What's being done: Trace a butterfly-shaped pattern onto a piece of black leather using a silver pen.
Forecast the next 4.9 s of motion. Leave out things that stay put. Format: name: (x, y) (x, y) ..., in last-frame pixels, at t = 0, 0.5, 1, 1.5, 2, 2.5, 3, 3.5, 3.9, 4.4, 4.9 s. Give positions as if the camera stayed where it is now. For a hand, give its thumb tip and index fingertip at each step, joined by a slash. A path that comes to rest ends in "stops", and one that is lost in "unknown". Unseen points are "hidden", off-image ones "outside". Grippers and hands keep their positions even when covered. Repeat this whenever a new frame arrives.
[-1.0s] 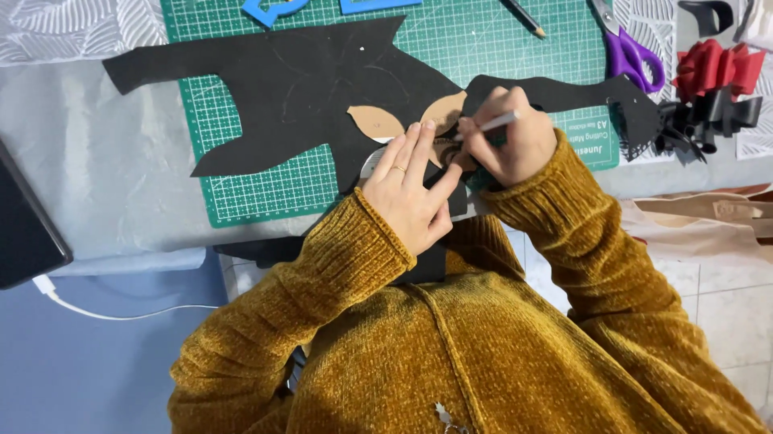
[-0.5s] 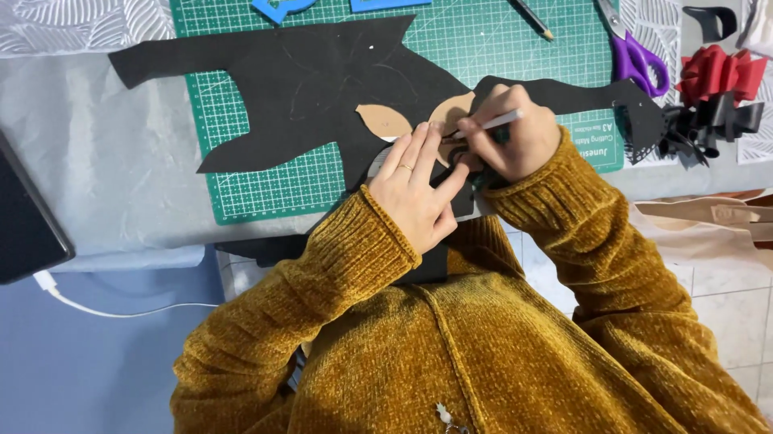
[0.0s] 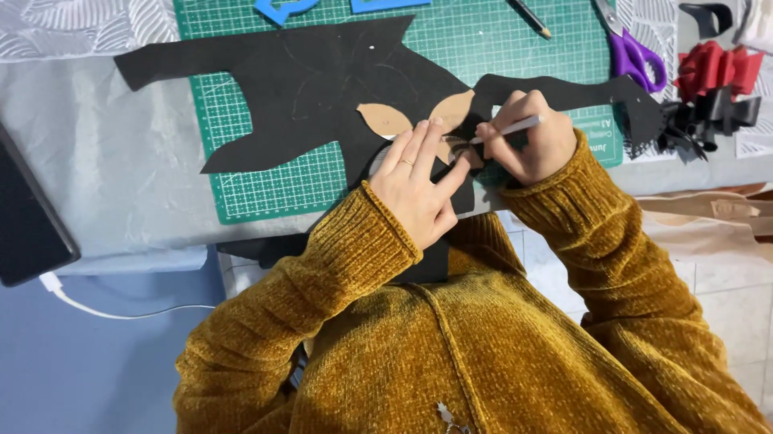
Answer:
tan cardboard butterfly template: (419, 137) (422, 136) (433, 135) (438, 134) (435, 134) (435, 136) (437, 136) (436, 137) (436, 135) (401, 141) (254, 118)
silver pen: (502, 131) (560, 102) (524, 80) (516, 91) (508, 97) (492, 117) (514, 86) (505, 103) (585, 82) (589, 128) (592, 93)
left hand: (449, 189)/(466, 155) (459, 168)/(459, 141) (458, 116)/(468, 95) (461, 112)/(469, 97) (451, 112)/(462, 101) (446, 112)/(464, 101) (454, 116)/(457, 109) (446, 115)/(457, 107) (454, 124)/(447, 99) (408, 161)/(387, 133) (281, 156)/(235, 102)
right hand: (479, 129)/(501, 128) (530, 96)/(556, 90) (509, 64)/(534, 68) (495, 79)/(521, 81) (486, 87)/(511, 86) (467, 116)/(492, 108) (494, 74)/(519, 75) (482, 93)/(507, 92) (577, 58)/(594, 60) (582, 111)/(598, 112) (576, 81)/(598, 74)

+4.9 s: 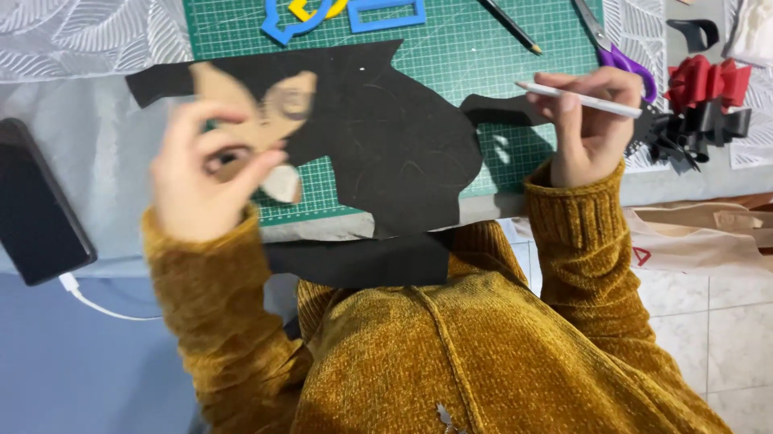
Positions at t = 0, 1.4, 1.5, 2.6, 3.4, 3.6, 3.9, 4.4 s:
tan cardboard butterfly template: (257, 128) outside outside hidden hidden hidden hidden hidden
silver pen: (579, 99) (560, 122) (560, 123) (558, 116) outside hidden hidden hidden
black pencil: (506, 20) (506, 20) (506, 20) (506, 20) outside outside outside outside
left hand: (282, 163)/(240, 114) outside outside unknown
right hand: (563, 88)/(583, 81) (549, 113)/(570, 107) (549, 113)/(570, 106) (548, 111)/(562, 100) outside unknown

